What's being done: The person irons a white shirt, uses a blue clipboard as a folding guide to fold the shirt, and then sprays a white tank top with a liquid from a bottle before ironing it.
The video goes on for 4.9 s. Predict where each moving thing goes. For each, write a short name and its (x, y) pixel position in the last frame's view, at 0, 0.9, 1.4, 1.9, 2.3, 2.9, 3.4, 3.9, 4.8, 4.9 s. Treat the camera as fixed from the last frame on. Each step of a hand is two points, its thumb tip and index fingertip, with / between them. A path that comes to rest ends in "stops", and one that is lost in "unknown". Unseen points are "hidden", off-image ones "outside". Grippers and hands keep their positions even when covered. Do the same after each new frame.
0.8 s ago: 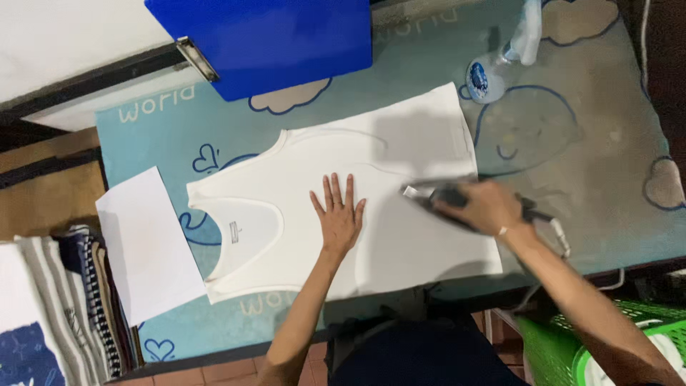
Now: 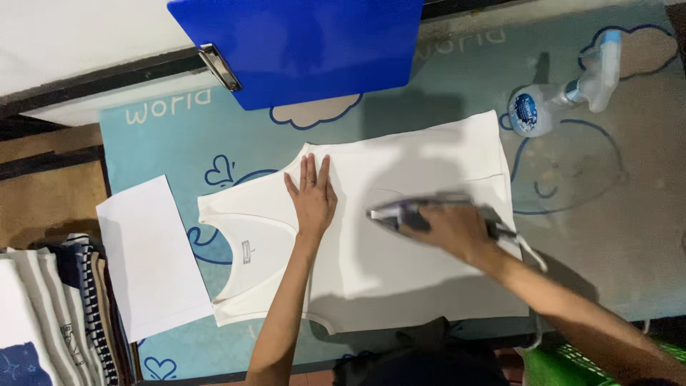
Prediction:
black and silver clothes iron: (427, 218) (509, 211) (507, 169) (455, 235) (451, 180) (428, 174) (456, 175) (482, 148) (388, 189) (382, 165)
left hand: (328, 181)/(328, 158) (458, 132)/(456, 123) (479, 107)/(477, 98) (392, 135)/(390, 134) (360, 147)/(355, 143) (350, 188)/(346, 167) (358, 204)/(341, 180) (418, 257)/(401, 225) (384, 254)/(361, 227) (388, 279)/(364, 250)
right hand: (403, 230)/(420, 212) (487, 224)/(511, 218) (480, 173)/(505, 174) (441, 252)/(442, 237) (426, 187)/(450, 180) (407, 175)/(430, 167) (433, 171)/(458, 167) (459, 140)/(486, 136) (371, 174)/(395, 173) (363, 152)/(388, 149)

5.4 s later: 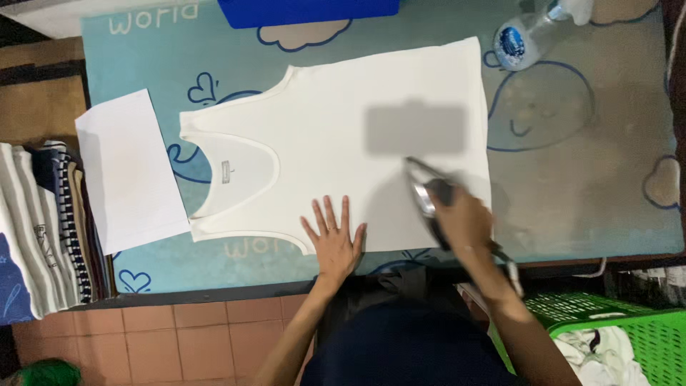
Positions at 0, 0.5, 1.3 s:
black and silver clothes iron: (439, 202) (595, 131) (560, 169)
left hand: (363, 223)/(346, 196) (375, 253)/(370, 222) (254, 238)/(254, 219)
right hand: (426, 190)/(449, 201) (594, 141)/(598, 146) (463, 243)/(463, 227)

